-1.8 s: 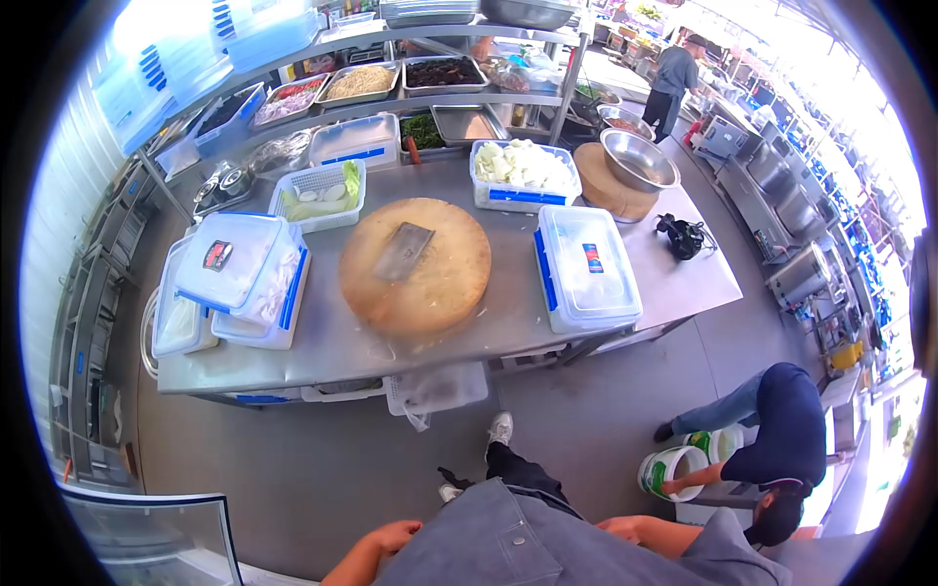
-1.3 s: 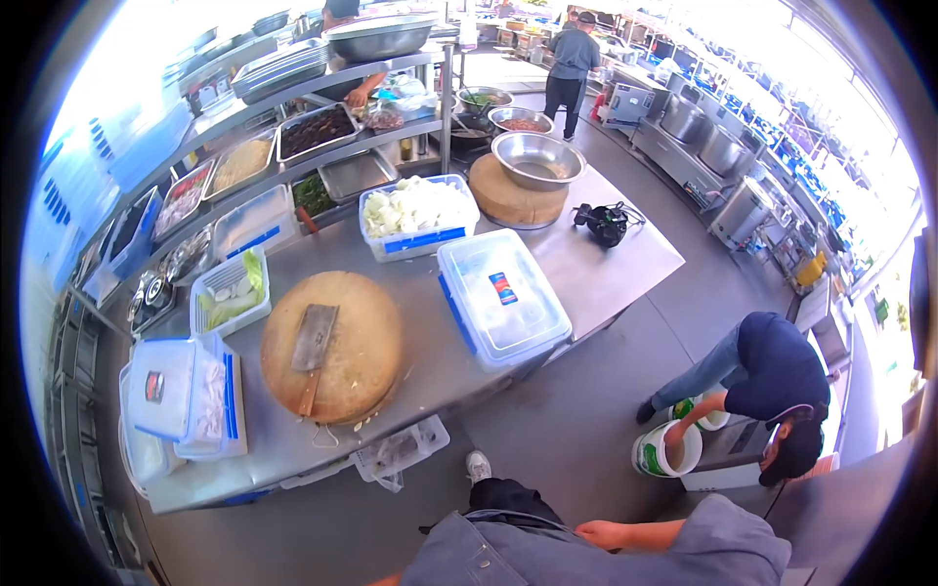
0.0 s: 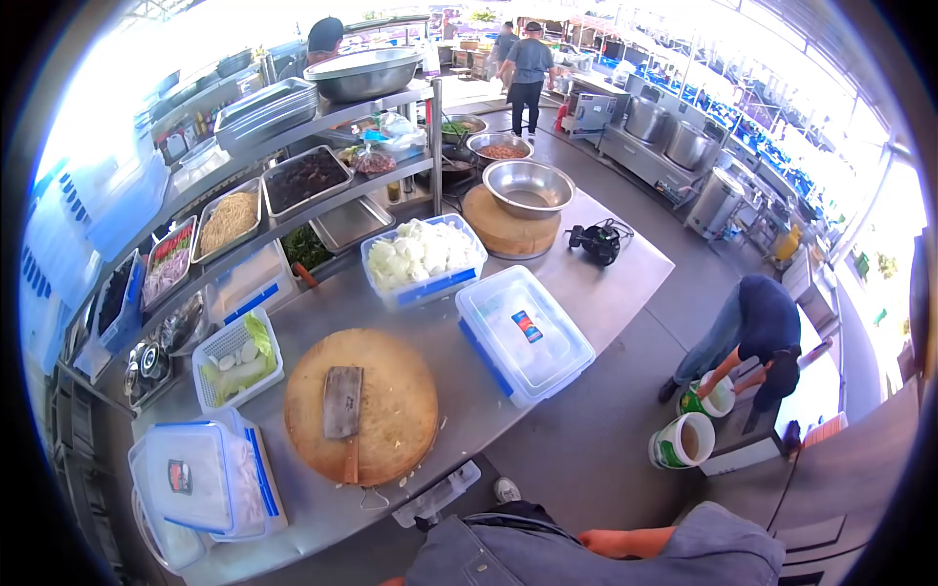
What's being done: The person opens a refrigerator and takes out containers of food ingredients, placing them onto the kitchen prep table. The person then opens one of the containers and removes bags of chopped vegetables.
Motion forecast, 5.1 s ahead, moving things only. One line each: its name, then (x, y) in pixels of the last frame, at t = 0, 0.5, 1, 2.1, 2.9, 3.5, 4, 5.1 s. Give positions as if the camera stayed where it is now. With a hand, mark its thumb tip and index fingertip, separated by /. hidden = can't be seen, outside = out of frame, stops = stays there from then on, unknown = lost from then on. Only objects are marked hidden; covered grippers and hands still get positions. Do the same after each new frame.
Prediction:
left hand: (406, 565)/(411, 555) (399, 581)/(403, 571) outside/(410, 585) (429, 577)/(434, 568) outside/(406, 583) outside outside outside
right hand: (572, 556)/(568, 554) (580, 570)/(566, 564) (585, 550)/(578, 553) (485, 525)/(480, 520) (417, 525)/(429, 524) (374, 542)/(385, 539) outside outside

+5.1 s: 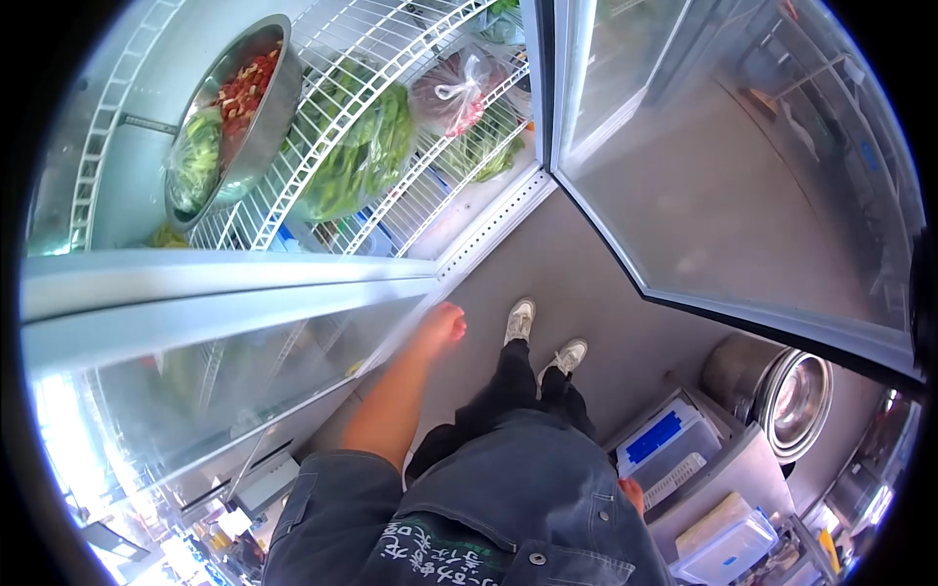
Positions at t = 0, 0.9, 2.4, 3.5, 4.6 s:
clear lidded container with blue clips and a red-black label: (352, 234) (413, 210) (445, 217) (546, 291) (649, 541)
left hand: (460, 313)/(462, 317) (405, 222)/(424, 223) (460, 298)/(464, 301) (491, 257)/(475, 258) (679, 481)/(670, 456)
right hand: (624, 477)/(618, 479) (606, 518)/(603, 523) (473, 249)/(485, 257) (584, 330)/(589, 339) (619, 567)/(618, 559)

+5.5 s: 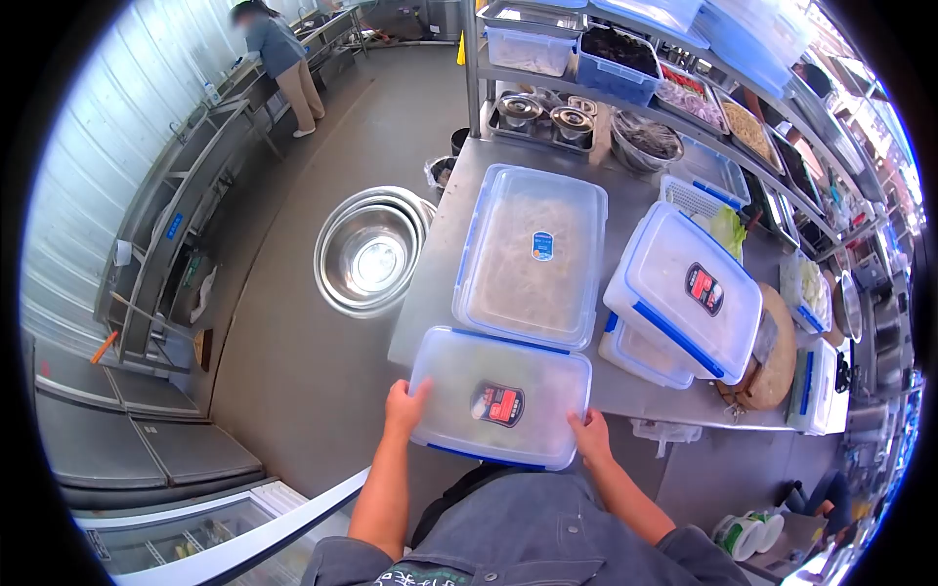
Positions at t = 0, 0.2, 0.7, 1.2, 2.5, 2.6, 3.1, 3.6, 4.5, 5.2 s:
clear lidded container with blue clips and a red-black label: (500, 398) (501, 395) (508, 347) stops
left hand: (429, 383)/(413, 392) (430, 377)/(415, 388) (436, 324)/(420, 334) (381, 388)/(369, 382) (423, 566)/(423, 573) (423, 555)/(422, 563) (407, 469)/(409, 470) (450, 453)/(450, 454) (718, 455)/(713, 449) (792, 424)/(789, 422)
right hand: (569, 414)/(577, 413) (569, 410)/(574, 413) (577, 356)/(583, 363) (601, 395)/(600, 395) (615, 441)/(614, 448) (610, 432)/(609, 439) (616, 470)/(615, 470) (643, 524)/(638, 525) (685, 548)/(682, 548) (819, 475)/(815, 472)

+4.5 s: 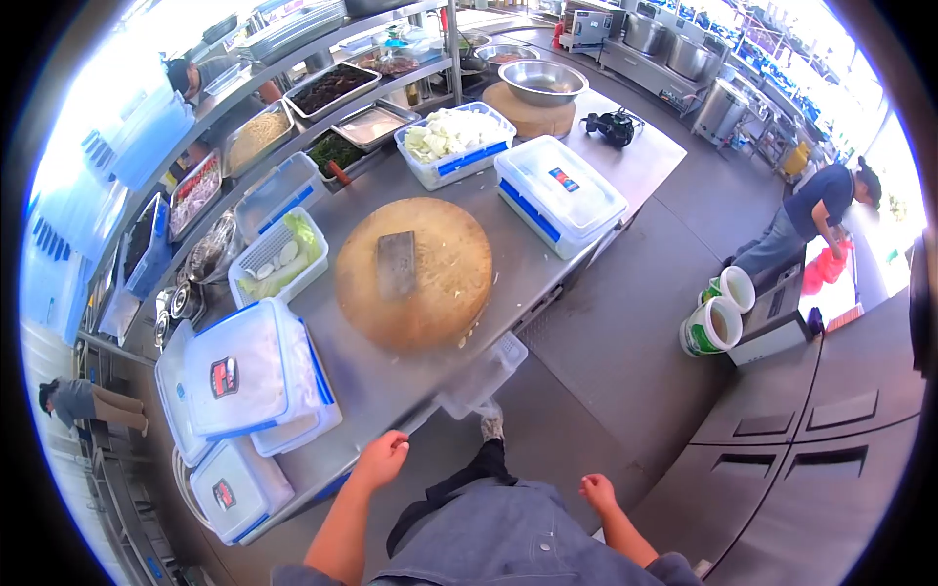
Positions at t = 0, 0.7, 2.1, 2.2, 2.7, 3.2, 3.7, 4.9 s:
clear plastic lid with a blue-red label: (561, 182) (561, 182) (414, 241) (411, 257) (418, 247) (414, 257) stops
small translucent bag of pale food: hidden hidden (560, 161) (560, 161) (556, 171) (590, 144) (563, 163) (467, 171)
left hand: (405, 447)/(404, 441) (510, 293)/(511, 291) (424, 261)/(419, 271) (414, 275)/(411, 284) (459, 246)/(436, 238) (505, 229)/(490, 226) (529, 224)/(516, 223) (482, 161)/(464, 162)
right hand: (583, 478)/(583, 479) (660, 258)/(654, 259) (587, 187)/(584, 178) (588, 185)/(587, 171) (571, 184)/(572, 173) (594, 145)/(592, 142) (591, 173)/(592, 170) (608, 176)/(609, 163)

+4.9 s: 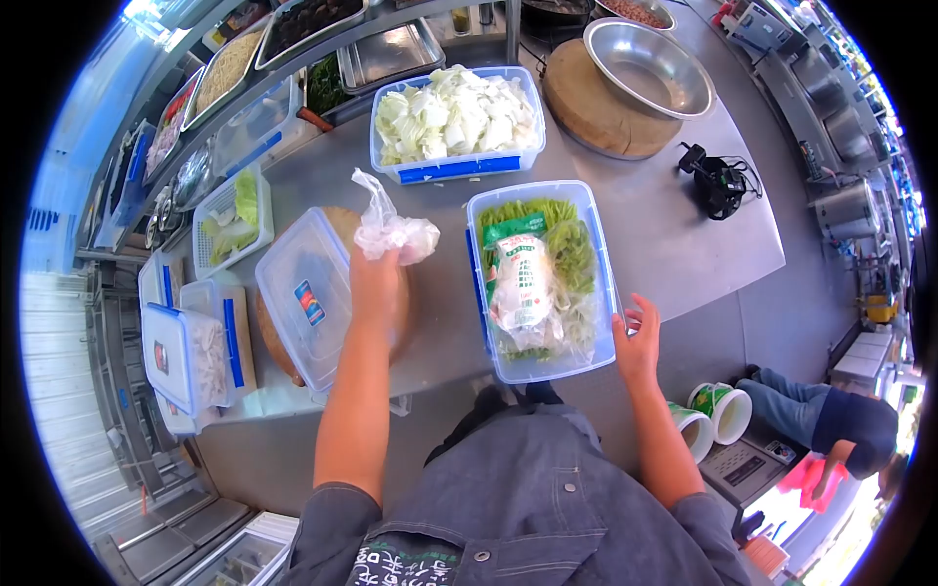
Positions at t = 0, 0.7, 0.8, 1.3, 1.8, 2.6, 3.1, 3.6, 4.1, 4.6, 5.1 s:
small translucent bag of pale food: (393, 230) (433, 221) stops
green and white food packet: (520, 272) (525, 270) (529, 274) (500, 247) (375, 254) stops
left hand: (398, 242)/(385, 223) (532, 274)/(493, 252) (529, 275)/(489, 259) (498, 265)/(483, 228) (365, 258)/(351, 231) (552, 263)/(557, 253) (542, 268)/(557, 267) (567, 259)/(576, 248) (562, 198)/(557, 176) (543, 221)/(541, 231) (543, 261)/(544, 255)
right hand: (614, 320)/(634, 297) (612, 311)/(617, 304) stops

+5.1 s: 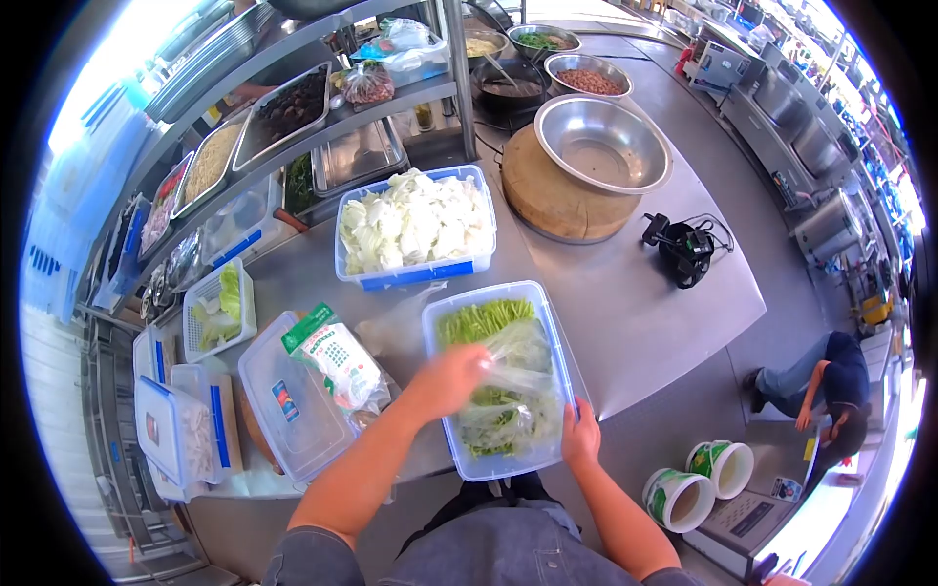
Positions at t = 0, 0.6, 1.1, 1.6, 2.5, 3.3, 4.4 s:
clear bag of light green vegetable slices: (517, 355) (506, 301) (580, 269) (571, 276) stops
small clear bag of pale green chopped vegetables: hidden hidden hidden (536, 414) (514, 414) (519, 417) (553, 428)
clear bag of dark green chopped vegetables: (495, 416) (495, 416) (495, 416) (495, 416) (472, 400) stops
left hand: (482, 372)/(485, 365) (566, 197)/(570, 202) (582, 237)/(579, 236) (517, 425)/(525, 408) (463, 415)/(467, 382) (475, 418)/(477, 382) (528, 422)/(542, 402)

